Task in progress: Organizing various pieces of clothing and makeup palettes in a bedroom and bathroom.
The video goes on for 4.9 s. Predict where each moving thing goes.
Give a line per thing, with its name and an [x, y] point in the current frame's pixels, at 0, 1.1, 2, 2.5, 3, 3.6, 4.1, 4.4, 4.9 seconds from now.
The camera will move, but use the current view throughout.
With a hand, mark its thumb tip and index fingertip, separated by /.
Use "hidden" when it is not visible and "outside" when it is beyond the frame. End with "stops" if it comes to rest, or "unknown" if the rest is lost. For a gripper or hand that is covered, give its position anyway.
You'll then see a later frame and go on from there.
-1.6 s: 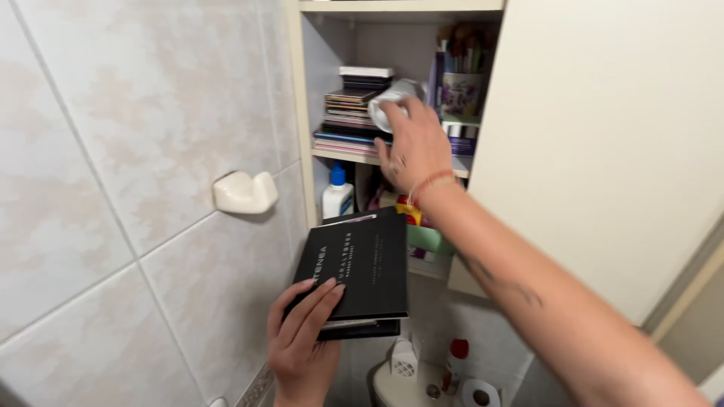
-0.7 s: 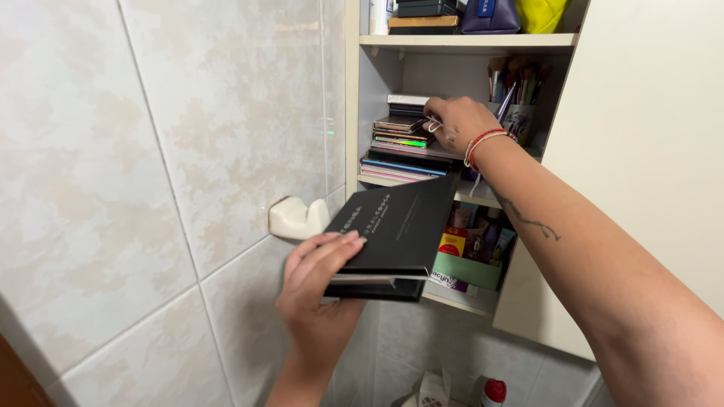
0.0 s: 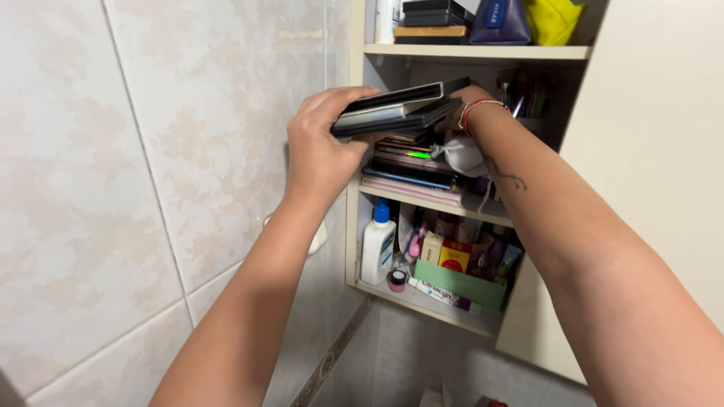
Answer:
stack of large black makeup palettes: [402, 110] [368, 113] [412, 152] [403, 143] [424, 149] [412, 147] stops
stack of small colorful makeup palettes: [403, 148] [400, 145] [409, 118] [407, 112] [410, 113] [408, 109] [410, 110] [409, 113] [404, 123]
small silver-edged makeup palette: [373, 114] [348, 117] [396, 152] [384, 139] [410, 146] [408, 156] [411, 154] [411, 153] [408, 148]
left hand: [380, 129]/[373, 92] [358, 135]/[349, 97] [365, 162]/[392, 128] [367, 153]/[377, 122] [374, 154]/[390, 134] [389, 164]/[385, 122] [425, 176]/[379, 137] [430, 177]/[382, 133] [421, 168]/[389, 128]
right hand: [439, 128]/[446, 120] [414, 161]/[414, 129] [419, 138]/[403, 105] [424, 132]/[404, 101] [426, 130]/[409, 98] [423, 124]/[409, 96] [424, 125]/[410, 96] [426, 125]/[410, 98] [413, 130]/[412, 106]

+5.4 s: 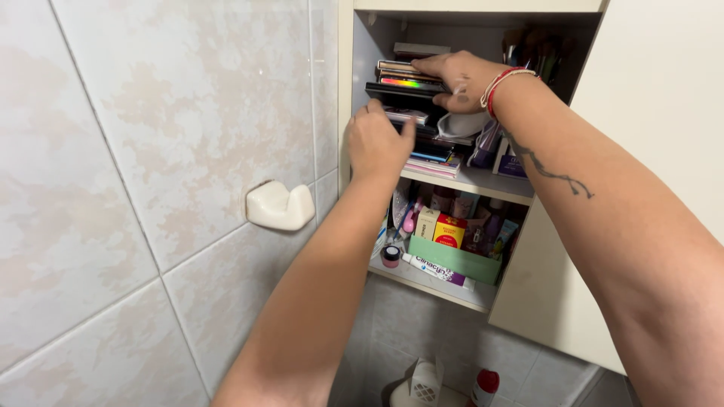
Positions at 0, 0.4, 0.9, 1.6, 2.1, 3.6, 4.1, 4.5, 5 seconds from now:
stack of large black makeup palettes: [414, 111] [413, 134] stops
stack of small colorful makeup palettes: [407, 75] [407, 77] [402, 82] [392, 102] [416, 95] [397, 76] [395, 95] [397, 97] [411, 103]
small silver-edged makeup palette: [405, 115] [421, 116] [417, 105] [363, 70] [366, 102] [417, 108] [415, 114] [421, 113] [403, 105]
left hand: [411, 120]/[378, 111] [432, 124]/[378, 108] [434, 106]/[368, 93] [384, 36]/[322, 4] [393, 90]/[345, 89] [411, 122]/[370, 114] [421, 122]/[375, 123] [417, 117]/[359, 99] [383, 124]/[389, 110]
right hand: [437, 104]/[413, 60] [437, 104]/[413, 61] [440, 105]/[405, 68] [420, 122]/[406, 94] [418, 114]/[404, 85] [424, 91]/[405, 63] [427, 106]/[400, 75] [423, 121]/[402, 82] [433, 136]/[398, 81]

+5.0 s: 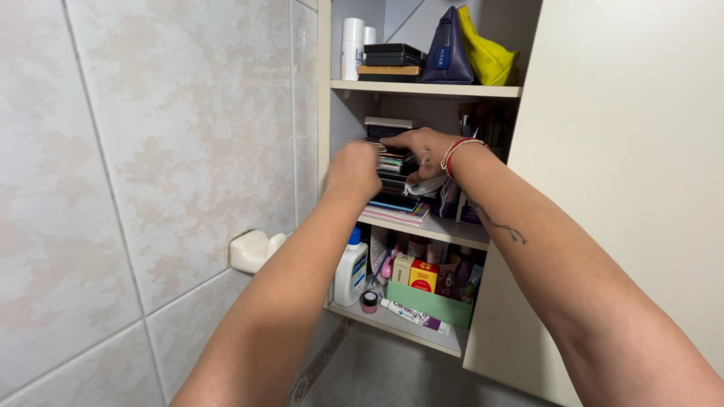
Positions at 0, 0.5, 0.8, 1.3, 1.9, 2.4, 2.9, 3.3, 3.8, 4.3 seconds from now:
stack of large black makeup palettes: [393, 184] [386, 174] [384, 174] [380, 172] [369, 170] [353, 176] [353, 183] [359, 180] [373, 175] [370, 181]
stack of small colorful makeup palettes: [391, 157] [379, 145] [379, 144] [379, 143] [390, 144] [385, 152] [380, 155] [381, 141] [379, 139] [377, 151]
small silver-edged makeup palette: [390, 168] [390, 168] [390, 168] [390, 168] [389, 159] [380, 164] [371, 169] [373, 159] [372, 157] hidden
left hand: [368, 175]/[373, 163] [392, 195]/[385, 187] [397, 187]/[385, 184] [380, 184]/[383, 179] [351, 163]/[359, 154] [335, 164]/[341, 159] [338, 189]/[343, 182] [346, 189]/[350, 183] [373, 182]/[374, 178] [406, 197]/[373, 149]
right hand: [412, 185]/[380, 140] [416, 179]/[383, 128] [415, 179]/[384, 129] [417, 178]/[385, 127] [419, 177]/[387, 129] [409, 174]/[380, 144] [404, 173]/[383, 144] [409, 160]/[384, 124] [406, 160]/[384, 126] [411, 167]/[384, 139]

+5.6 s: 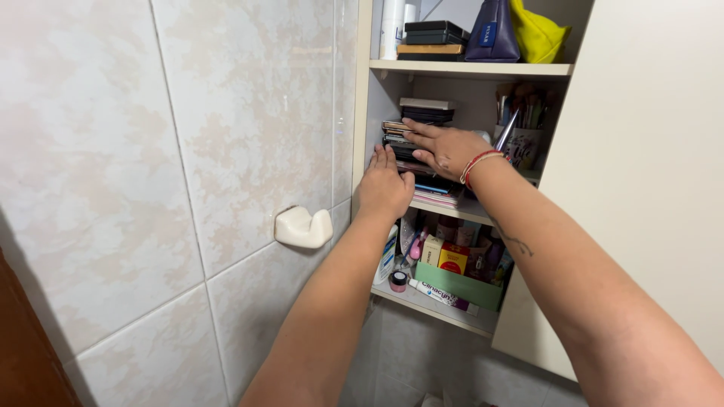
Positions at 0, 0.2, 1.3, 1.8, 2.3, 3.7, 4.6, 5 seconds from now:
stack of large black makeup palettes: [412, 161] [410, 161] [446, 177] hidden hidden hidden hidden hidden
stack of small colorful makeup palettes: [405, 132] [403, 134] [449, 152] hidden hidden hidden hidden hidden
left hand: [406, 171]/[385, 145] [406, 175]/[383, 147] [320, 345]/[320, 297] outside outside outside outside outside
right hand: [416, 156]/[405, 136] [415, 152]/[406, 135] [336, 312]/[323, 281] outside outside outside outside outside

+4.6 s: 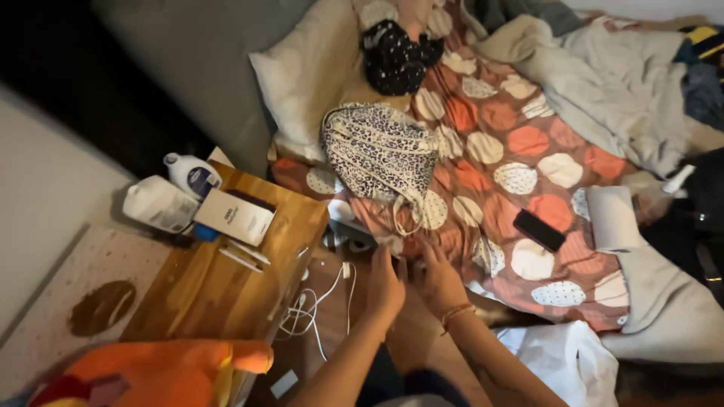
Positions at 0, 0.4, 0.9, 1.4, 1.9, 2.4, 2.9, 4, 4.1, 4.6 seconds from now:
leopard-print backpack: [379, 153] [379, 153] [382, 145] [401, 114] [438, 118] [477, 184] [567, 264] [487, 148] [478, 141] [469, 143]
left hand: [403, 259]/[388, 241] [367, 210]/[354, 207] [343, 170]/[310, 172] [397, 150]/[384, 146] [454, 164]/[445, 149] [486, 231]/[491, 210] [488, 226]/[477, 228] [458, 147]/[450, 158] [447, 146]/[439, 159] [448, 157]/[449, 161]
right hand: [415, 267]/[420, 236] [431, 220]/[429, 199] [406, 175]/[401, 163] [407, 131]/[407, 139] [456, 137]/[456, 138] [500, 211]/[503, 203] [636, 294]/[641, 269] [509, 136]/[515, 122] [505, 127]/[510, 114] [484, 182]/[511, 164]

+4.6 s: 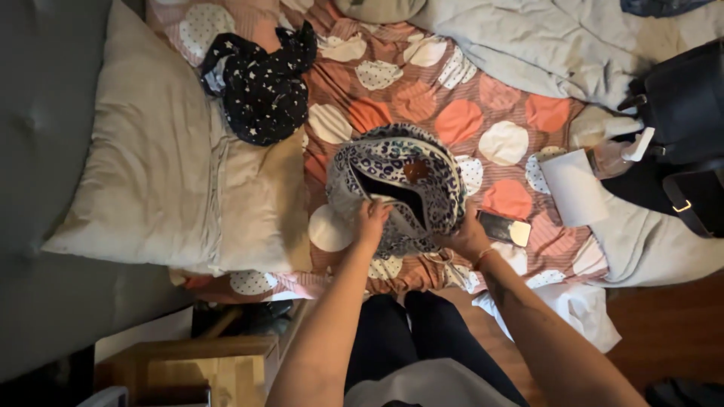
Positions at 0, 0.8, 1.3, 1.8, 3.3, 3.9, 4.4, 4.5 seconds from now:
leopard-print backpack: [396, 190] [393, 192] [397, 202] [382, 207] [411, 220] [391, 213] [384, 202] [388, 194]
left hand: [379, 200]/[383, 200] [404, 226]/[402, 228] [345, 167]/[333, 156] [382, 208]/[377, 217] [385, 266]/[387, 287] [373, 241]/[369, 254] [367, 230]/[375, 241] [368, 222]/[376, 230]
right hand: [431, 237]/[454, 195] [449, 241]/[445, 221] [446, 258]/[440, 247] [415, 229]/[427, 207] [469, 200]/[478, 211] [435, 243]/[435, 231] [438, 229]/[438, 229] [450, 218]/[445, 224]

